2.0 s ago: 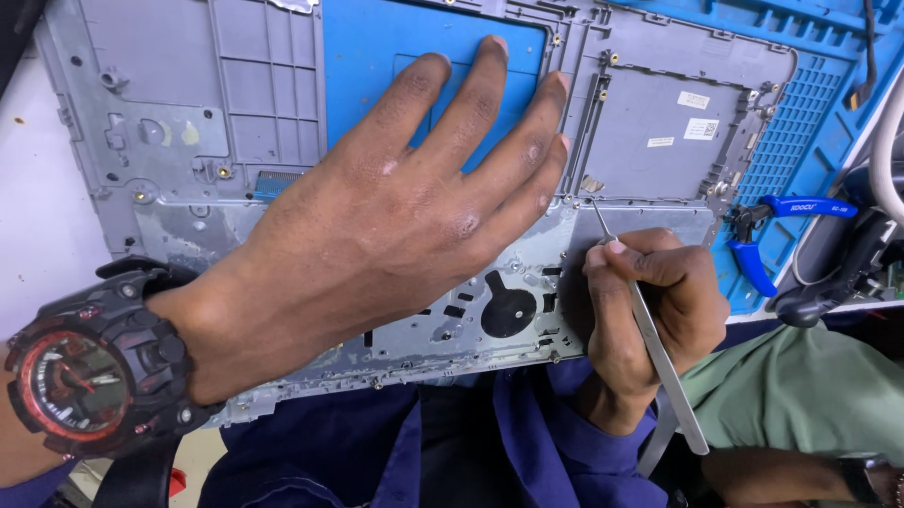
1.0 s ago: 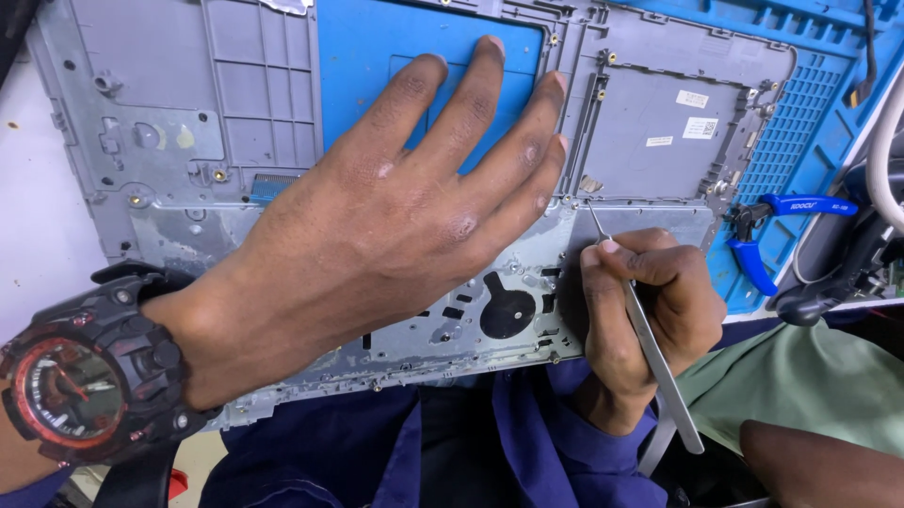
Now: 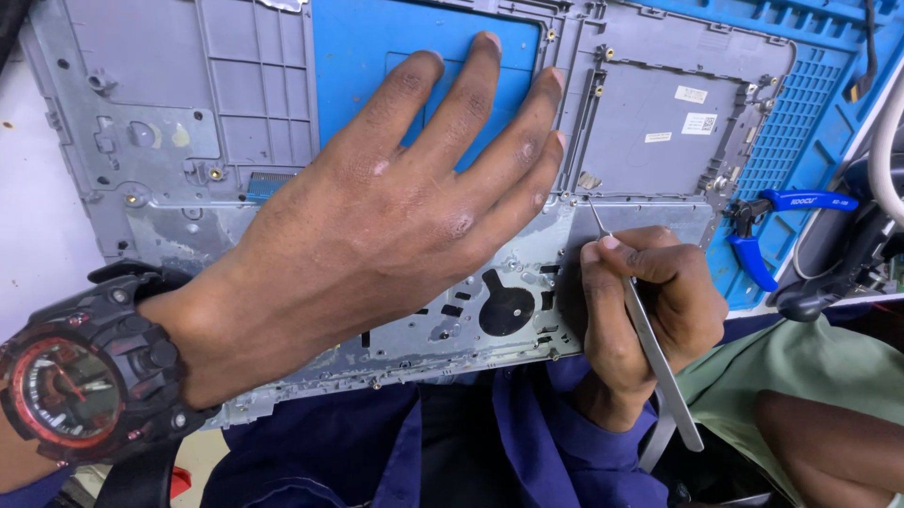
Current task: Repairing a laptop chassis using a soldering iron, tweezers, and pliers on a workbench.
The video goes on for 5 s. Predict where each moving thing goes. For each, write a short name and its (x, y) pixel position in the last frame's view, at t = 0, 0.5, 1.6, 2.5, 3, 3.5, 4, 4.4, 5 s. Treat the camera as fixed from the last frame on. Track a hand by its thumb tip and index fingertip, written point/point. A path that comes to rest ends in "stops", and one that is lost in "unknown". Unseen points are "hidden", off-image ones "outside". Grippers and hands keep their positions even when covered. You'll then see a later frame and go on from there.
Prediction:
silver metal tweezers: (646, 333) (640, 335) (630, 328) (623, 331) (627, 333) (670, 368) (661, 448) (712, 366) (711, 288)
left hand: (507, 179)/(537, 124) (510, 179)/(532, 108) (487, 175)/(518, 105) (487, 174)/(518, 105) (490, 174)/(522, 101) (485, 179)/(531, 108) (539, 295)/(465, 340) (512, 211)/(454, 272) (474, 187)/(455, 197)
right hand: (596, 247)/(612, 269) (596, 239)/(610, 276) (590, 242)/(605, 267) (585, 244)/(601, 277) (592, 244)/(604, 270) (641, 290)/(681, 305) (574, 392)/(589, 371) (641, 305)/(673, 301) (659, 231)/(632, 224)

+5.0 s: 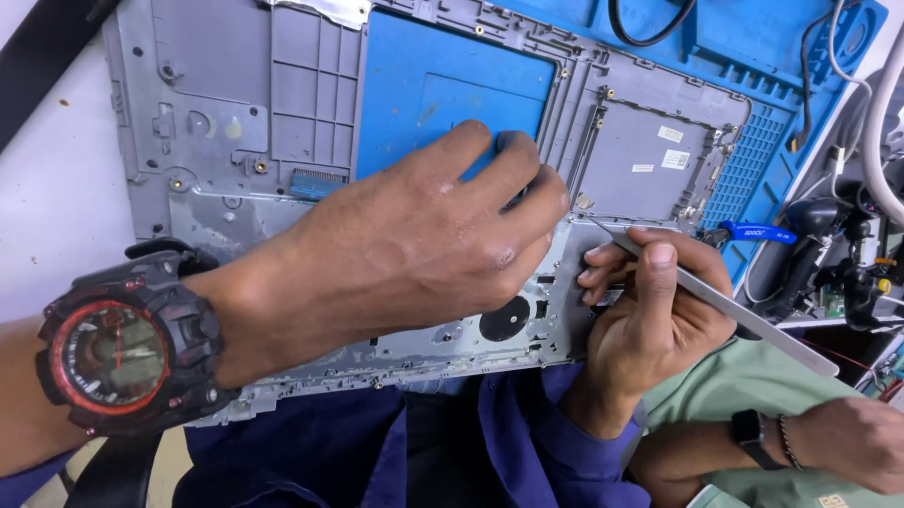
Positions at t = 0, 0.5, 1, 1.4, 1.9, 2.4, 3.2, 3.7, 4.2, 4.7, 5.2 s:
silver metal tweezers: (706, 294) (697, 290) (699, 294) (696, 300) (692, 306) (672, 321) (689, 303) (687, 298) (690, 301) (661, 329) (816, 222)
left hand: (518, 196)/(496, 205) (524, 193)/(504, 184) (526, 188)/(503, 181) (522, 193)/(495, 192) (519, 188)/(489, 191) (529, 201)/(504, 189) (519, 195)/(498, 190) (516, 194)/(495, 193) (516, 197)/(512, 178) (521, 193)/(513, 182) (515, 200)/(522, 203)
right hand: (665, 244)/(638, 239) (664, 257)/(629, 251) (650, 246)/(630, 237) (646, 244)/(644, 239) (631, 240)/(642, 234) (616, 237)/(614, 225) (625, 240)/(627, 228) (627, 252)/(637, 232) (625, 256)/(624, 243) (607, 261)/(609, 249) (770, 260)/(782, 249)

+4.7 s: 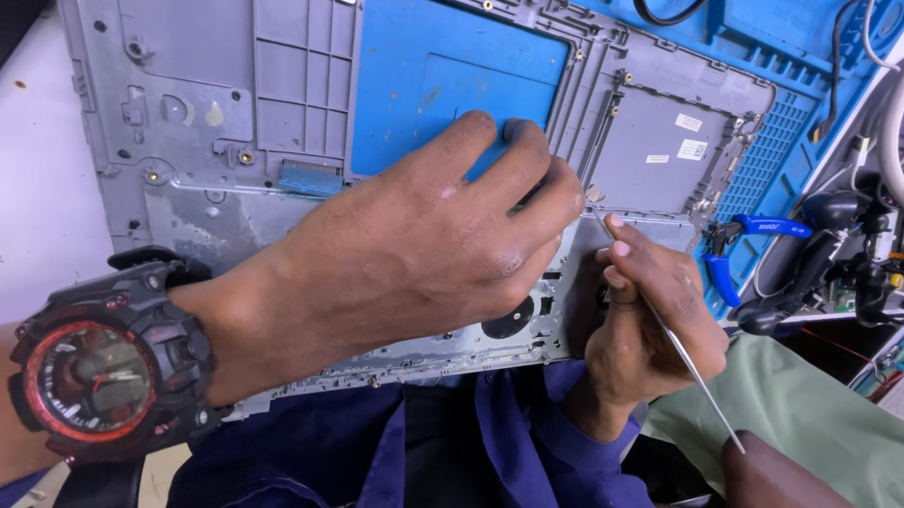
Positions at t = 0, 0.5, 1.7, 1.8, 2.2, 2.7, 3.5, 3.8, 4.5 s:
silver metal tweezers: (672, 339) (836, 223) outside outside (853, 166) (853, 166) hidden hidden hidden
blue-handled cutting pliers: (740, 244) (740, 244) (891, 294) outside outside outside (677, 243) (675, 233) (678, 227)
left hand: (528, 195)/(520, 181) (522, 201)/(529, 204) (534, 210)/(543, 200) (531, 210)/(537, 205) (524, 207)/(506, 222) (507, 217)/(511, 207) (499, 212)/(485, 216) (494, 210)/(477, 218) (495, 214)/(478, 218)
right hand: (617, 266)/(619, 252) (785, 261)/(797, 250) (895, 324)/outside outside outside outside (657, 251)/(673, 191) (682, 239)/(667, 180) (703, 221)/(672, 175)

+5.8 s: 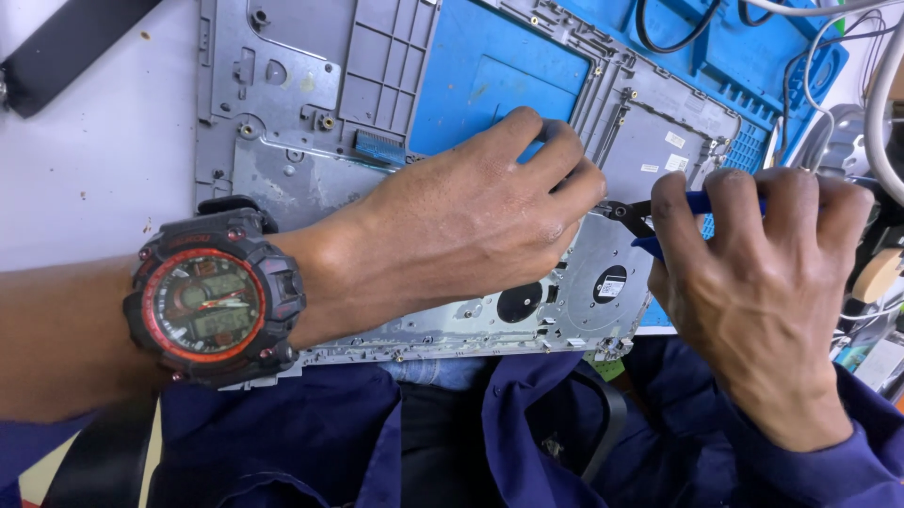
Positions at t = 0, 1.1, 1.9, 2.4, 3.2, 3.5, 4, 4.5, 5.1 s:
blue-handled cutting pliers: (667, 226) (677, 223) (678, 211) (711, 222) (684, 229) (676, 235) (669, 262) (660, 262) (657, 316)
left hand: (536, 186)/(513, 200) (547, 182)/(519, 191) (544, 182)/(517, 195) (544, 181)/(532, 189) (572, 183)/(582, 175) (565, 184)/(584, 175) (574, 179)/(563, 181) (579, 185)/(559, 183) (645, 279)/(587, 264)
right hand: (715, 222)/(680, 179) (679, 227)/(680, 176) (694, 191)/(679, 155) (705, 202)/(722, 188) (679, 221)/(689, 198) (687, 240)/(682, 213) (634, 263)/(683, 244) (626, 252)/(663, 247) (645, 359)/(660, 292)

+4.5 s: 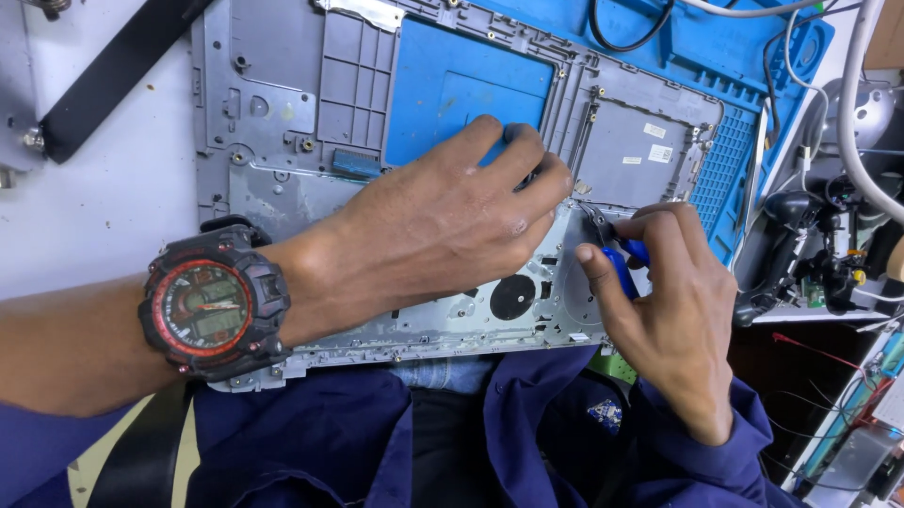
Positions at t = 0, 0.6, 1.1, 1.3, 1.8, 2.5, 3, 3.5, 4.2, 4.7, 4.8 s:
blue-handled cutting pliers: (621, 254) (598, 305) (612, 300) (602, 279) (582, 275) (585, 282) (588, 277) (691, 280) (750, 186) (820, 191) (820, 191)
grey laptop chassis with metal plate: (449, 219) (449, 219) (449, 219) (449, 219) (449, 219) (449, 219) (449, 219) (449, 219) (449, 219) (492, 223) (498, 221)
left hand: (521, 187)/(508, 187) (578, 269)/(529, 259) (576, 234)/(538, 225) (571, 217)/(535, 201) (555, 224)/(504, 226) (533, 207)/(489, 249) (532, 207)/(494, 241) (511, 203)/(492, 244) (540, 296)/(590, 225) (587, 298)/(613, 223) (593, 285)/(607, 224)
right hand: (587, 247)/(626, 239) (589, 346)/(606, 282) (600, 379)/(639, 294) (588, 334)/(626, 281) (548, 318)/(596, 270) (558, 310)/(587, 252) (556, 298)/(592, 268) (683, 315)/(703, 290) (738, 185)/(749, 151) (708, 192)/(717, 155) (708, 189)/(718, 153)

